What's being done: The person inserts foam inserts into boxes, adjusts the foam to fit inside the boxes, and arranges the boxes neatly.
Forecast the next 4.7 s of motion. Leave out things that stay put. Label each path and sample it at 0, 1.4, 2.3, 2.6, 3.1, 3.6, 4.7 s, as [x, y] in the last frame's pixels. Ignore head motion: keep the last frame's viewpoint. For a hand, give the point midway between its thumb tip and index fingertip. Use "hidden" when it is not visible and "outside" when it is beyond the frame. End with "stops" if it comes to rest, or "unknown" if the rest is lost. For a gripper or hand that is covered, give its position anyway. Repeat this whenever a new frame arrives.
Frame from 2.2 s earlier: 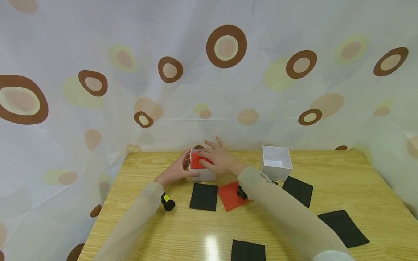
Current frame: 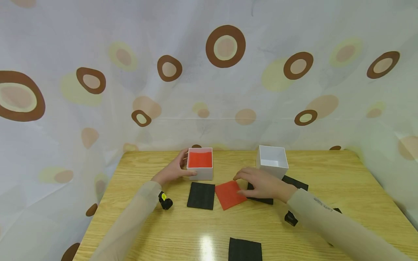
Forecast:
red foam square: [230, 194] [232, 195] [233, 186] [231, 175] [221, 164] [210, 157] [201, 158]
right hand: [239, 185] [239, 190] [241, 182] [240, 172] [231, 163] [221, 156] [209, 156]

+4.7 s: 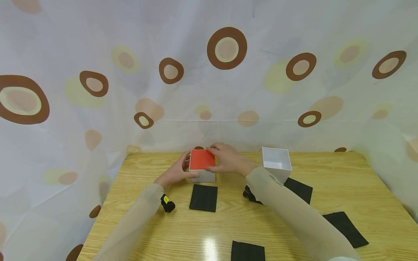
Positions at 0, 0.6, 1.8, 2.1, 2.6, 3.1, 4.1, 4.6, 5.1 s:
right hand: [211, 158] [215, 160] [218, 166] [216, 169] [213, 170] [204, 173] [211, 158] [209, 166] [200, 172]

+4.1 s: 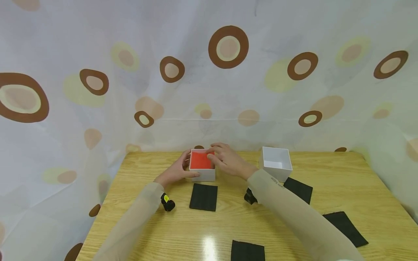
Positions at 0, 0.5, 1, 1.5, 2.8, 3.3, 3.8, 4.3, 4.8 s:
right hand: [212, 158] [210, 165] [200, 171] [195, 169] [213, 163] [212, 162] [212, 165] [214, 166] [236, 164]

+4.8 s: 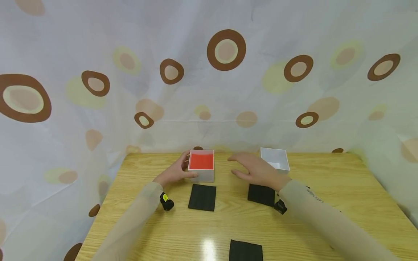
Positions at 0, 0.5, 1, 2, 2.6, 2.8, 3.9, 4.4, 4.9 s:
right hand: [234, 165] [275, 160] [286, 157] [281, 160] stops

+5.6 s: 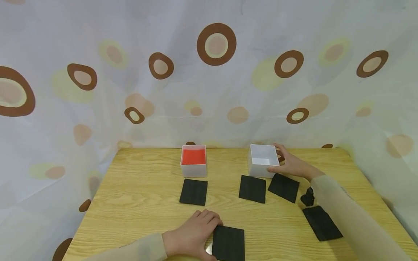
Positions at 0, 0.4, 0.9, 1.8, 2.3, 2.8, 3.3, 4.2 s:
black foam square: [229, 244] [227, 242] [226, 240] [231, 223] [252, 173] [261, 153] [264, 156] [264, 156]
left hand: [225, 237] [226, 235] [224, 232] [227, 217] [247, 172] [257, 153] [260, 154] [262, 151]

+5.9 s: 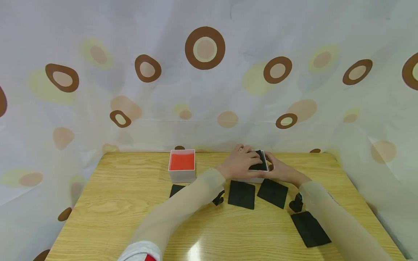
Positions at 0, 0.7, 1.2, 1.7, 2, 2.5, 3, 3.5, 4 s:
left hand: [265, 166] [265, 168] [265, 173] [261, 164] [250, 156] [238, 181] [211, 194] [193, 196] [185, 195]

